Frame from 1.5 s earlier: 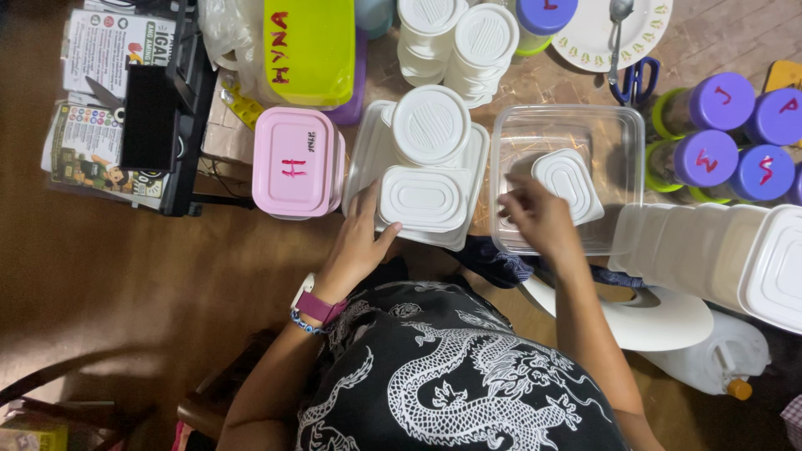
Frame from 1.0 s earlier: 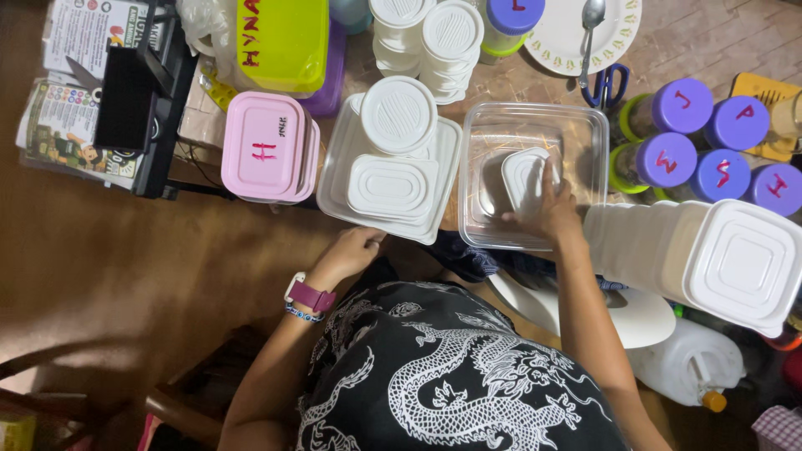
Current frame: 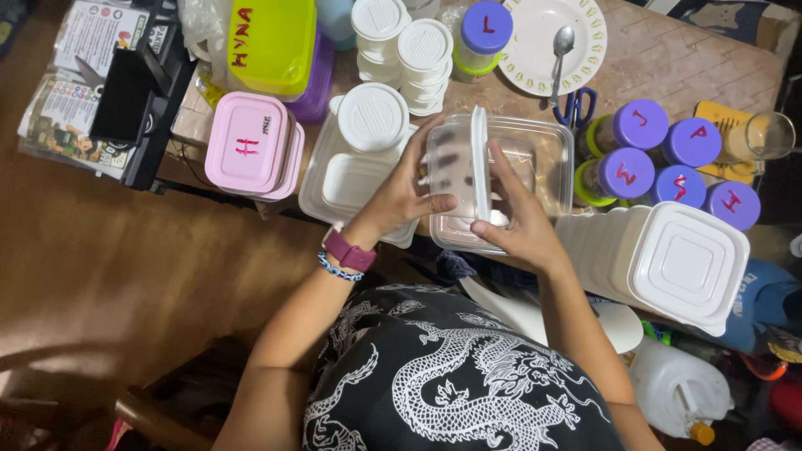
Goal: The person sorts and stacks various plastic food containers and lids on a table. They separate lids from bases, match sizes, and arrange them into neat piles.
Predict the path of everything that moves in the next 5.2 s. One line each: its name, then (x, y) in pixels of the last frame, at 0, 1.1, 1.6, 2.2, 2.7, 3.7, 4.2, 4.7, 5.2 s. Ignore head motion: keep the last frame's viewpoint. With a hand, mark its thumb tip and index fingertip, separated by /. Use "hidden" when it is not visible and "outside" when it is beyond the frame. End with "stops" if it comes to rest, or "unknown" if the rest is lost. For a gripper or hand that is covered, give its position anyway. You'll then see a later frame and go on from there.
small clear rectangular container with white lid: (464, 165) (450, 171) (447, 193) (443, 189) (427, 184) (410, 168) (409, 201) (404, 175) (394, 175)
left hand: (454, 204)/(441, 118) (432, 204)/(422, 112) (433, 221)/(416, 145) (405, 181)/(400, 164) (385, 170)/(378, 154) (370, 182)/(358, 161) (373, 202)/(364, 179) (356, 170)/(355, 167) (351, 176)/(355, 170)
right hand: (467, 230)/(491, 145) (451, 247)/(485, 143) (453, 261)/(465, 160) (468, 217)/(504, 162) (474, 178)/(480, 172) (438, 197)/(443, 202) (466, 187)/(459, 202) (457, 186)/(443, 201) (438, 179)/(432, 197)

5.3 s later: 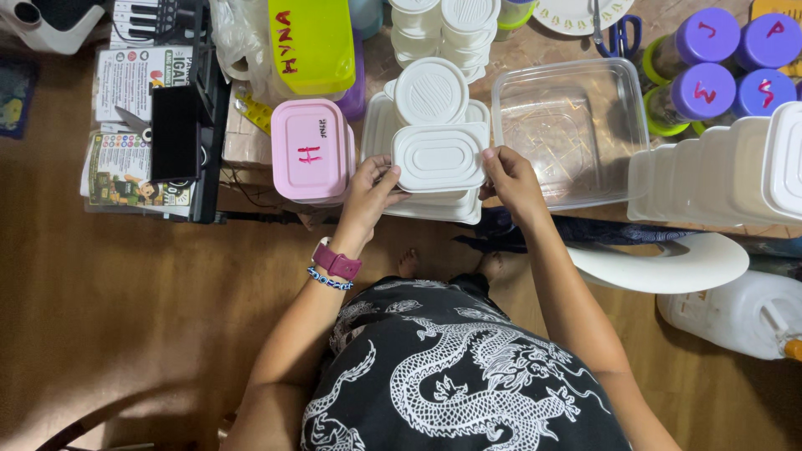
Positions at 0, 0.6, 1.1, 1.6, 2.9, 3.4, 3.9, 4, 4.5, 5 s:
small clear rectangular container with white lid: (439, 158) (432, 156) (432, 156) (437, 154) (511, 163) (499, 174) (487, 153) (492, 147) (472, 112) (462, 154)
left hand: (396, 168)/(396, 160) (381, 193)/(376, 172) (385, 188)/(384, 167) (436, 195)/(437, 171) (535, 226)/(520, 116) (521, 235)/(505, 124) (521, 184)/(469, 115) (529, 176)/(473, 116) (423, 136)/(417, 130) (488, 196)/(439, 124)
right hand: (487, 150)/(481, 169) (505, 168)/(489, 174) (482, 191)/(478, 184) (499, 171)/(489, 163) (517, 202)/(529, 118) (514, 221)/(524, 130) (515, 176)/(523, 162) (519, 171)/(525, 158) (535, 111)/(536, 107) (474, 116)/(480, 131)

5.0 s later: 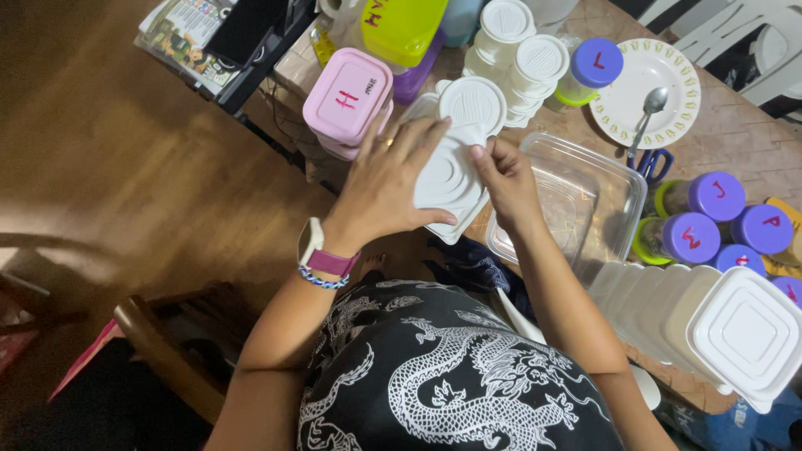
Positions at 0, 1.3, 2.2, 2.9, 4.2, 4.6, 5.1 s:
small clear rectangular container with white lid: (447, 173) (457, 165) (469, 160) (445, 167) (433, 167) (433, 166) (440, 167)
small clear lidless container base: hidden hidden hidden (554, 173) (527, 203) (531, 200) (539, 213)
left hand: (446, 213)/(437, 122) (472, 204)/(461, 115) (483, 201)/(491, 114) (451, 208)/(475, 151) (415, 206)/(418, 128) (416, 199)/(424, 132) (425, 214)/(431, 133)
right hand: (475, 150)/(473, 166) (485, 161)/(482, 170) (495, 168)/(497, 176) (612, 185)/(602, 192) (563, 205)/(569, 210) (577, 208)/(570, 214) (565, 219)/(573, 218)

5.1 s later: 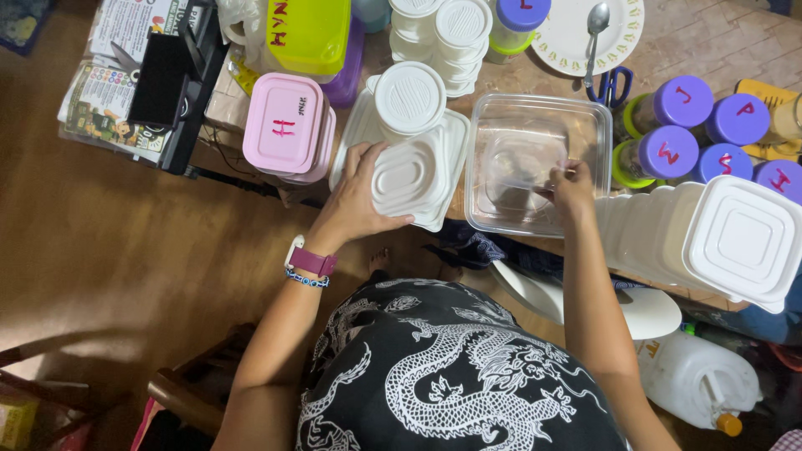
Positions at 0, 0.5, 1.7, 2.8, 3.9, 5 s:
small clear rectangular container with white lid: (403, 177) (493, 161) (527, 133) (535, 151) (517, 123) (517, 123)
small clear rectangular container with white lid: (382, 163) (382, 163) (382, 163) (382, 163) (397, 176) (514, 145)
left hand: (408, 222)/(384, 142) (468, 215)/(464, 155) (499, 196)/(499, 119) (506, 202)/(522, 132) (405, 210)/(388, 169) (491, 153)/(492, 135)
right hand: (551, 167)/(558, 163) (529, 183)/(562, 136) (495, 195)/(525, 129) (533, 168)/(544, 157) (466, 185)/(468, 153) (485, 187)/(513, 136)

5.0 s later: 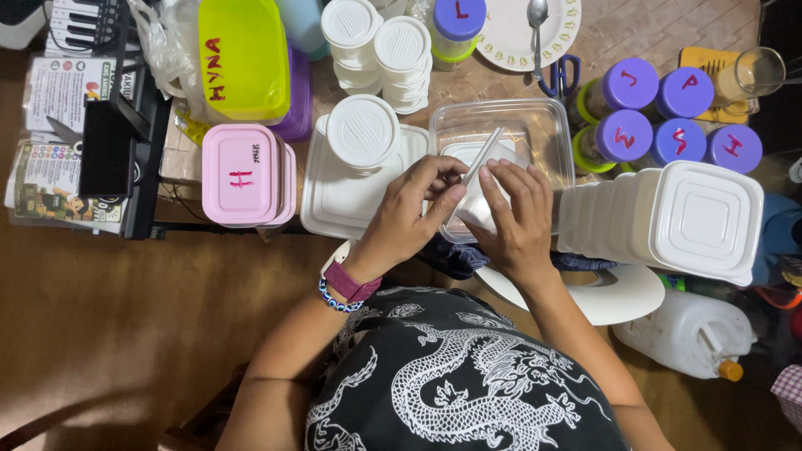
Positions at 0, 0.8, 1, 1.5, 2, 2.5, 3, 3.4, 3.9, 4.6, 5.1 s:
small clear rectangular container with white lid: (482, 182) (470, 207) (465, 209) (466, 209) (469, 210) (467, 214) (464, 214) (465, 214) (467, 214) (465, 204) (459, 212)
left hand: (462, 189)/(460, 170) (447, 164)/(454, 164) (446, 159)/(454, 170) (441, 156)/(462, 168) (450, 189)/(465, 163) (457, 194)/(478, 166) (457, 196)/(478, 164) (459, 195)/(482, 167) (449, 200)/(485, 161) (445, 188)/(474, 137) (445, 210)/(481, 162)
right hand: (464, 214)/(482, 168) (454, 234)/(468, 195) (449, 234)/(476, 193) (450, 237)/(480, 189) (466, 242)/(463, 179) (453, 245)/(469, 179) (449, 247)/(472, 181) (457, 246)/(475, 182) (462, 242)/(478, 177) (452, 217)/(468, 166) (449, 237)/(473, 175)

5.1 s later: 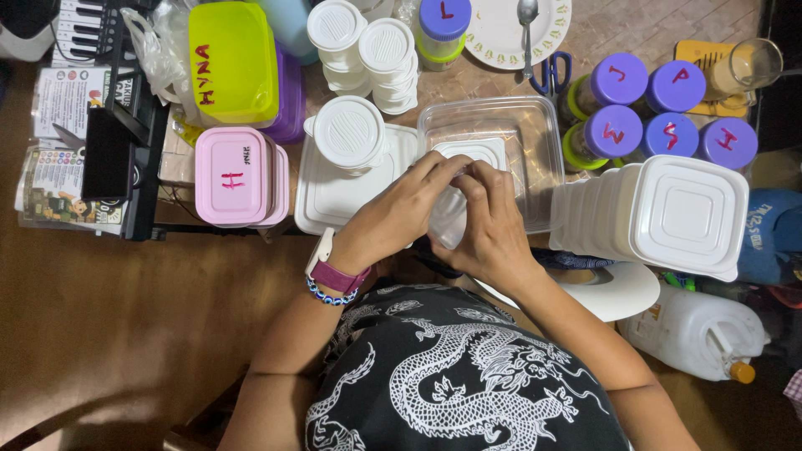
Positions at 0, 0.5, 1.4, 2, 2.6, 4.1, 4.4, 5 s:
small clear rectangular container with white lid: (450, 210) (454, 205) (469, 200) (454, 198) (460, 170) (468, 139) (472, 134) (467, 145)
left hand: (433, 208)/(466, 159) (445, 175)/(461, 148) (446, 179)/(455, 162) (431, 148)/(439, 143) (482, 198)/(452, 123) (485, 183)/(481, 175) (490, 181)/(481, 168) (481, 185)/(472, 181)
right hand: (440, 235)/(459, 173) (439, 229)/(466, 164) (464, 207)/(502, 153) (512, 171)/(495, 167) (504, 170)/(501, 164) (487, 178)/(502, 170) (482, 178)/(498, 170) (477, 189)/(493, 179)

